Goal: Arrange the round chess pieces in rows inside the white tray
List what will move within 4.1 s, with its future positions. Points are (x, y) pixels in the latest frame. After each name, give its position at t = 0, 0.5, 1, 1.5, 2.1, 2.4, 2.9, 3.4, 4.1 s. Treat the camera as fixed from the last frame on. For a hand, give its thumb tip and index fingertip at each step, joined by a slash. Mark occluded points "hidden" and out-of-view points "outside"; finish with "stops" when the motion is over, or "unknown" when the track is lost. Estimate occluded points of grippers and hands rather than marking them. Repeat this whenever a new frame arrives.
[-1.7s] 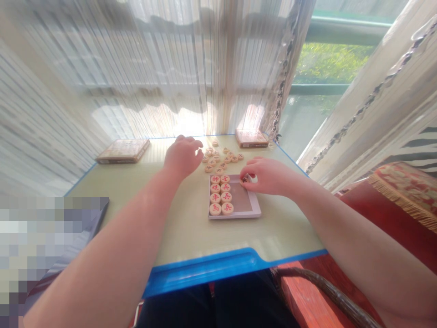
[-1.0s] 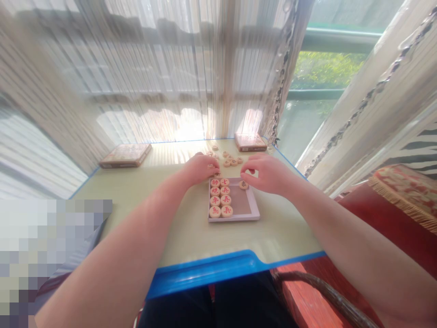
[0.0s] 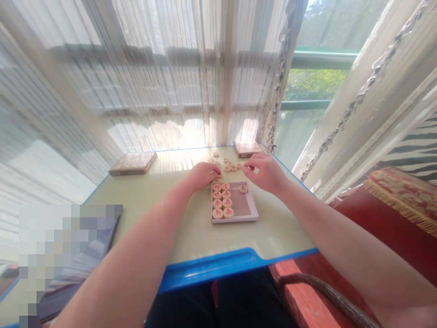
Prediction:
round wooden chess piece: (218, 174) (233, 168) (236, 168) (240, 169) (243, 193) (241, 193) (244, 195) stops
left hand: (219, 175)/(221, 175) (233, 169)/(230, 159) (235, 172)/(236, 163) (238, 170)/(240, 164) (211, 166)/(215, 167) (214, 167)/(216, 168) (209, 168)/(212, 170) stops
right hand: (245, 167)/(245, 172) (239, 174)/(235, 166) (239, 173)/(236, 167) (241, 173)/(237, 168) (245, 197)/(240, 194) (243, 197)/(239, 196) (248, 198)/(241, 198) (247, 196)/(242, 195) (241, 169)/(235, 172)

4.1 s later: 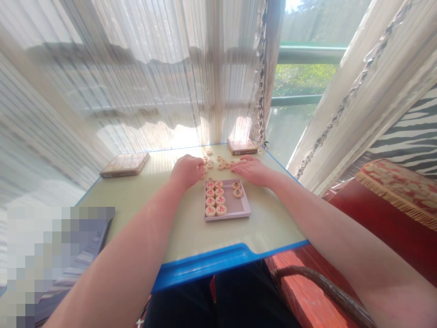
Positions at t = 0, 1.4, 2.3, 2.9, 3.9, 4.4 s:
round wooden chess piece: hidden (240, 172) (243, 171) (243, 171) (237, 180) (237, 182)
right hand: (234, 167)/(229, 170) (245, 175)/(235, 176) (240, 176)/(242, 172) (245, 176)/(239, 170) (239, 185)/(235, 180) (238, 186)/(236, 183)

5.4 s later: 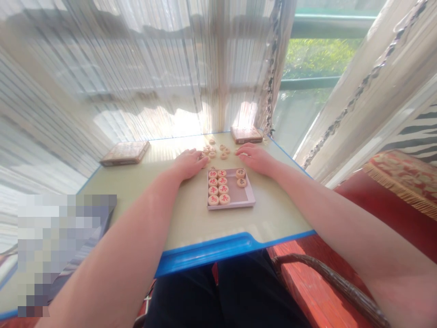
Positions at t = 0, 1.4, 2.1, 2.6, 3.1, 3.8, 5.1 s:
round wooden chess piece: hidden (201, 163) (200, 180) stops
round wooden chess piece: hidden hidden (200, 159) (208, 143) (230, 154) (240, 160) (241, 178)
left hand: (206, 156)/(202, 153) (203, 157)/(205, 157) (204, 161)/(202, 160) (209, 148)/(207, 138) (230, 155)/(229, 150) (204, 138)/(204, 140) (203, 158)/(203, 162)
right hand: (241, 155)/(235, 155) (244, 158)/(234, 150) (243, 159)/(234, 151) (246, 147)/(236, 140) (231, 160)/(227, 153) (240, 168)/(239, 163) (244, 186)/(241, 179)

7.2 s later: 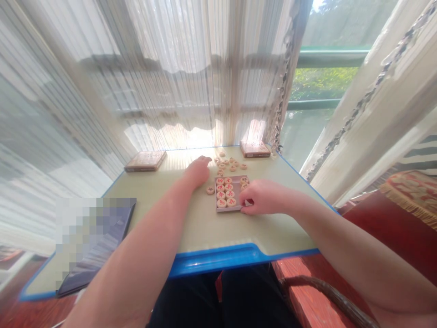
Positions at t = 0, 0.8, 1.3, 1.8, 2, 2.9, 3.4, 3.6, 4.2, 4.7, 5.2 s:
left hand: (205, 168)/(212, 160) (208, 166)/(216, 163) (210, 166)/(216, 162) (211, 168)/(215, 159) (210, 168)/(215, 161) (207, 172)/(217, 165) (207, 172)/(217, 165) (208, 172)/(217, 166) (208, 172)/(216, 170) stops
right hand: (245, 208)/(246, 210) (242, 168)/(243, 174) (235, 160)/(232, 159) (244, 163)/(242, 165) (246, 164)/(247, 167) (247, 167)/(244, 162) (243, 167)/(246, 164) (242, 182)/(244, 176) (238, 197)/(239, 190) (238, 200)/(237, 192) (241, 196)/(238, 194)

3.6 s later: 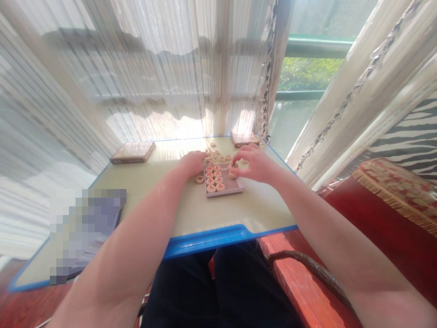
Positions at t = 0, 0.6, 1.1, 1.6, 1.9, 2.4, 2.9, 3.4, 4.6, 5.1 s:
right hand: (232, 170)/(233, 165) (228, 185)/(229, 179) (228, 188)/(227, 180) (231, 184)/(229, 182) (231, 184)/(228, 182) (234, 184)/(230, 183) (234, 184)/(232, 183) (235, 184)/(234, 183) (232, 181)/(228, 177) (230, 182)/(231, 181)

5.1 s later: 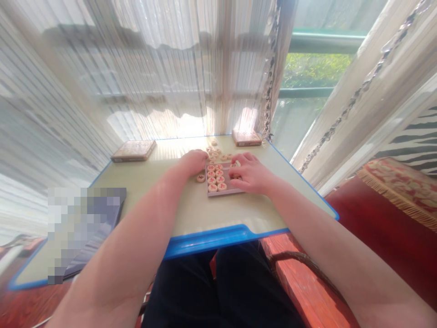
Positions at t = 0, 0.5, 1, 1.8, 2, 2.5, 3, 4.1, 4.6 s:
round wooden chess piece: hidden hidden hidden hidden (222, 163) (226, 171) stops
left hand: (203, 160)/(208, 159) (204, 160)/(208, 160) (204, 160)/(208, 159) (208, 153)/(219, 153) (217, 158)/(228, 159) (229, 169)/(230, 159) (226, 162)/(227, 161) (229, 173)/(226, 175) (228, 171)/(227, 173)
right hand: (232, 181)/(232, 180) (236, 175)/(231, 171) (235, 174)/(233, 172) stops

